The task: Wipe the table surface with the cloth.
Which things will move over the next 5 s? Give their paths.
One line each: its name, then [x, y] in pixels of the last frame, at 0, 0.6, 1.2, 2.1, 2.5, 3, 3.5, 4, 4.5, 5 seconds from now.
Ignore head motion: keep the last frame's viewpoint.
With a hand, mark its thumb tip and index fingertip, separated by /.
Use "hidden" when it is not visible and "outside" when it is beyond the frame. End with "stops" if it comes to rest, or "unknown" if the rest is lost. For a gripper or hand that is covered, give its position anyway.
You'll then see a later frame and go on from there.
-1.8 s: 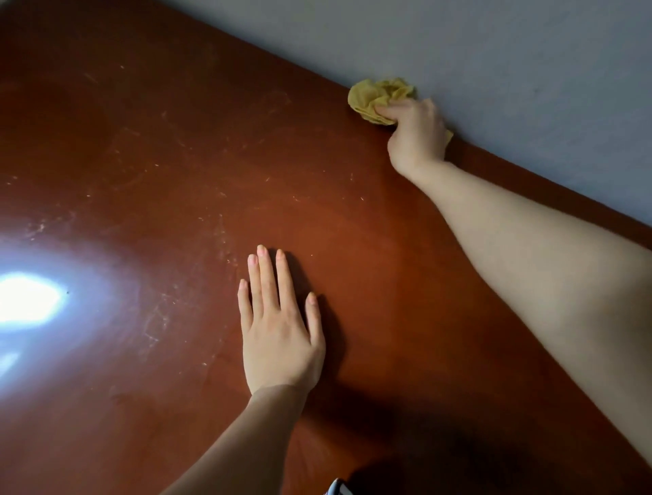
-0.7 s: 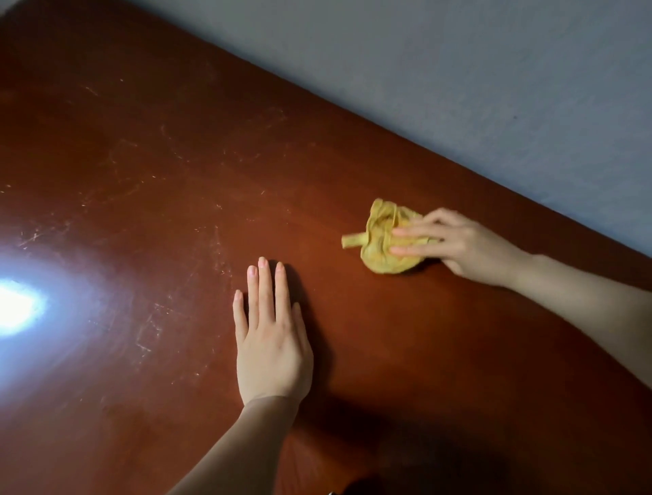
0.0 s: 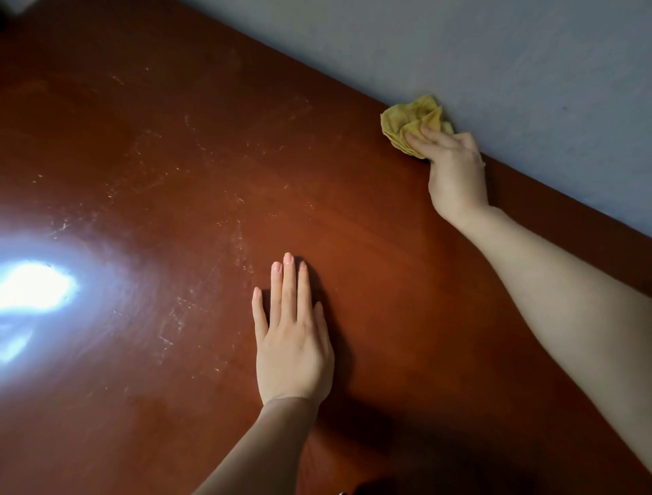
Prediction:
yellow cloth: [414, 127] [393, 347] [460, 186] [432, 255] [384, 351] outside [178, 436] [31, 404] outside [205, 386]
left hand: [316, 297]/[296, 263] [316, 299]/[296, 260] [317, 301]/[296, 260] [300, 332]/[265, 281] outside outside outside outside outside outside
right hand: [438, 154]/[409, 131] [418, 378]/[385, 360] [498, 211]/[465, 192] [453, 296]/[421, 260] [388, 399]/[371, 356] outside [234, 453]/[176, 453] [98, 416]/[25, 411] outside [283, 392]/[198, 407]

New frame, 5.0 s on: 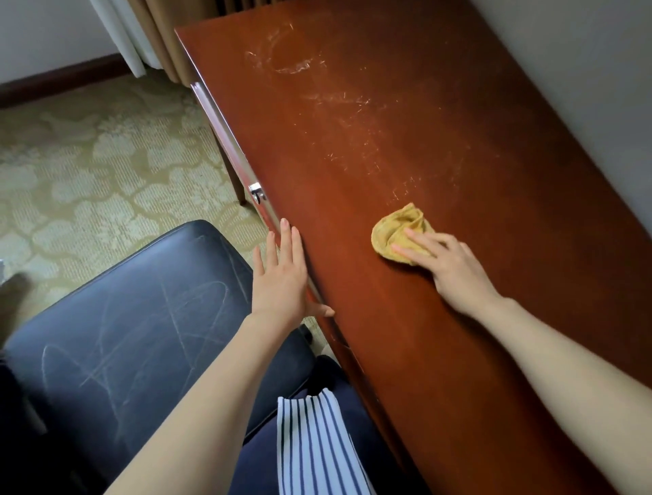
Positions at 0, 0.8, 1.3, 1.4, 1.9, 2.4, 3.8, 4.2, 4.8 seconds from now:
yellow cloth: [401, 234] [381, 292] [458, 446] [478, 443] [501, 335] [470, 453] outside outside outside
left hand: [334, 310]/[291, 224] [340, 308]/[293, 225] [390, 391]/[367, 293] [391, 400]/[371, 302] [388, 415]/[362, 318] [482, 485]/[479, 380] outside outside outside
right hand: [443, 266]/[398, 240] [407, 334]/[373, 298] outside/[456, 451] outside/[475, 448] [480, 368]/[483, 322] outside/[457, 476] outside outside outside

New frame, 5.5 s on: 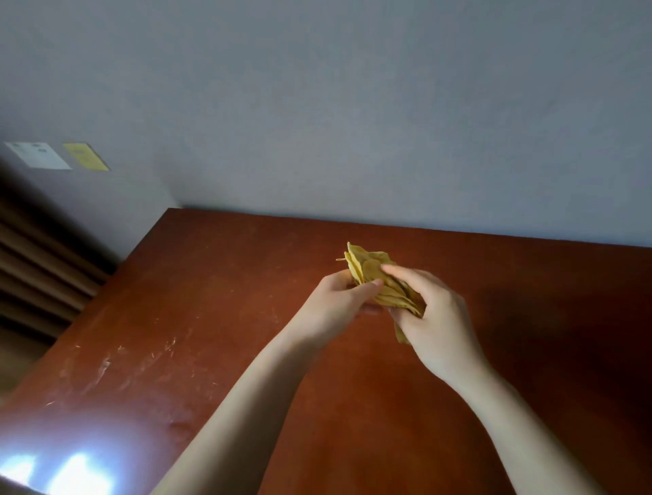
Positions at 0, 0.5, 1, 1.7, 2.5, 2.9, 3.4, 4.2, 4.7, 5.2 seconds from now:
yellow cloth: [379, 280] [249, 252] [263, 307] [265, 299] [225, 374] [260, 306] [327, 243] [329, 276] [303, 223] [280, 276]
left hand: [379, 280]/[391, 285] [245, 253]/[256, 258] [250, 301]/[263, 309] [224, 337]/[224, 297] [186, 339]/[206, 294] [212, 315]/[224, 277] [258, 302]/[247, 254] [259, 322]/[243, 261] [254, 315]/[251, 277] [243, 269]/[247, 268]
right hand: [388, 301]/[380, 263] [259, 267]/[251, 242] [269, 307]/[264, 296] [263, 320]/[258, 306] [210, 406]/[214, 375] [264, 320]/[254, 314] [328, 263]/[320, 246] [345, 294]/[322, 280] [289, 236]/[297, 224] [275, 292]/[274, 285]

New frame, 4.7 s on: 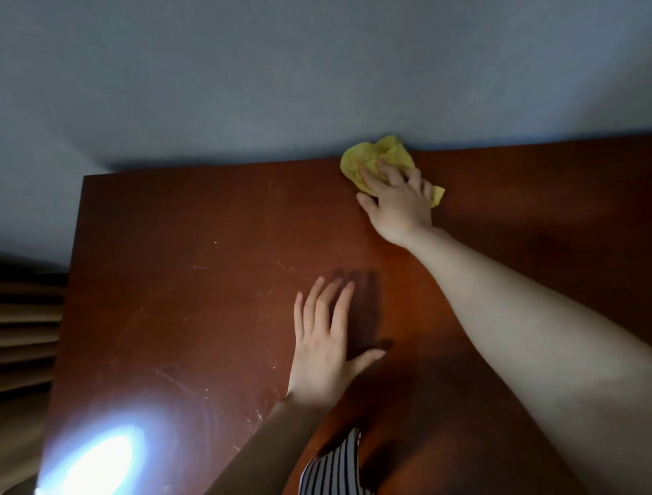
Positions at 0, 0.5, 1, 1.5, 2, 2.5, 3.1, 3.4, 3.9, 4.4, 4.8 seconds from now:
yellow cloth: [378, 166] [384, 267] [450, 199] [409, 162] [401, 258] [519, 176] [442, 236] [427, 267] [485, 148] [380, 196] [380, 316]
left hand: [387, 346]/[347, 283] [335, 277]/[335, 271] [347, 279]/[333, 249] [349, 275]/[329, 242] [348, 279]/[334, 248] [354, 277]/[337, 244] [351, 277]/[334, 245] [351, 276]/[333, 245] [352, 275]/[336, 244] [352, 273]/[336, 243] [353, 285]/[341, 249]
right hand: [360, 193]/[360, 168] [392, 297]/[376, 282] [469, 222]/[448, 206] [406, 185]/[396, 168] [419, 278]/[393, 268] [539, 203]/[513, 182] [458, 264]/[433, 242] [449, 282]/[423, 271] [487, 168]/[474, 149] [399, 223]/[376, 204] [410, 324]/[378, 323]

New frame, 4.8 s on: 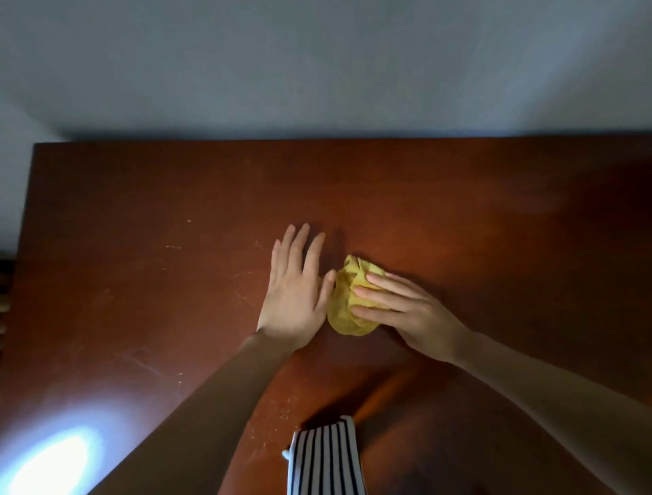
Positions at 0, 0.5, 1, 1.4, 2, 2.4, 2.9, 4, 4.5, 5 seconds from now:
yellow cloth: [357, 296] [311, 160] [234, 191] [311, 327] [399, 225] [399, 189] [395, 363] [530, 416] [507, 324] [350, 411]
left hand: [330, 265]/[318, 229] [254, 278]/[245, 242] [204, 279]/[192, 244] [279, 258]/[263, 214] [334, 253]/[308, 207] [334, 269]/[321, 219] [347, 441]/[349, 361] outside/[349, 415] outside/[340, 428] outside
right hand: [385, 303]/[355, 303] [334, 176]/[312, 165] [254, 220]/[229, 206] [351, 332]/[309, 338] [434, 237]/[399, 226] [419, 216]/[394, 195] [416, 409]/[387, 360] [554, 462]/[524, 419] [510, 355]/[492, 318] [355, 451]/[336, 421]

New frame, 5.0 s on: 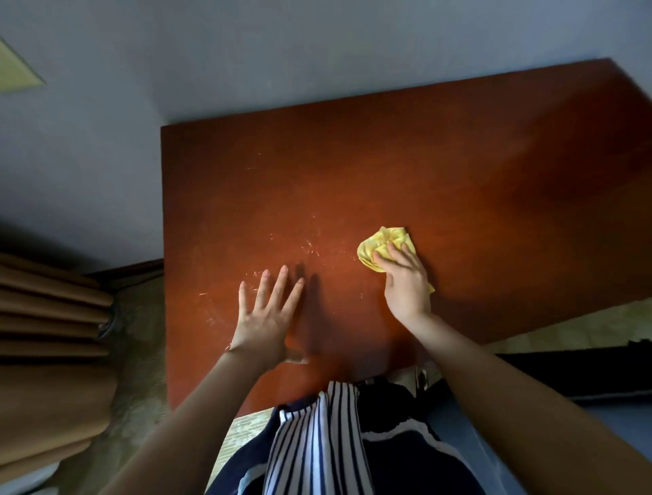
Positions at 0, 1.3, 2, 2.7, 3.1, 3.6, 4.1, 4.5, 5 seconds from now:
yellow cloth: [385, 249] [344, 239] [388, 321] [340, 266] [331, 317] [333, 236] [304, 247] [332, 317] [328, 326]
left hand: [312, 358]/[299, 273] [301, 387]/[267, 299] stops
right hand: [394, 278]/[377, 257] [366, 261]/[337, 240] [439, 317]/[382, 322] [329, 293]/[330, 272] [334, 330]/[327, 306] [346, 252]/[336, 244] [301, 262]/[295, 259] [341, 336]/[332, 341] [324, 297]/[317, 288]

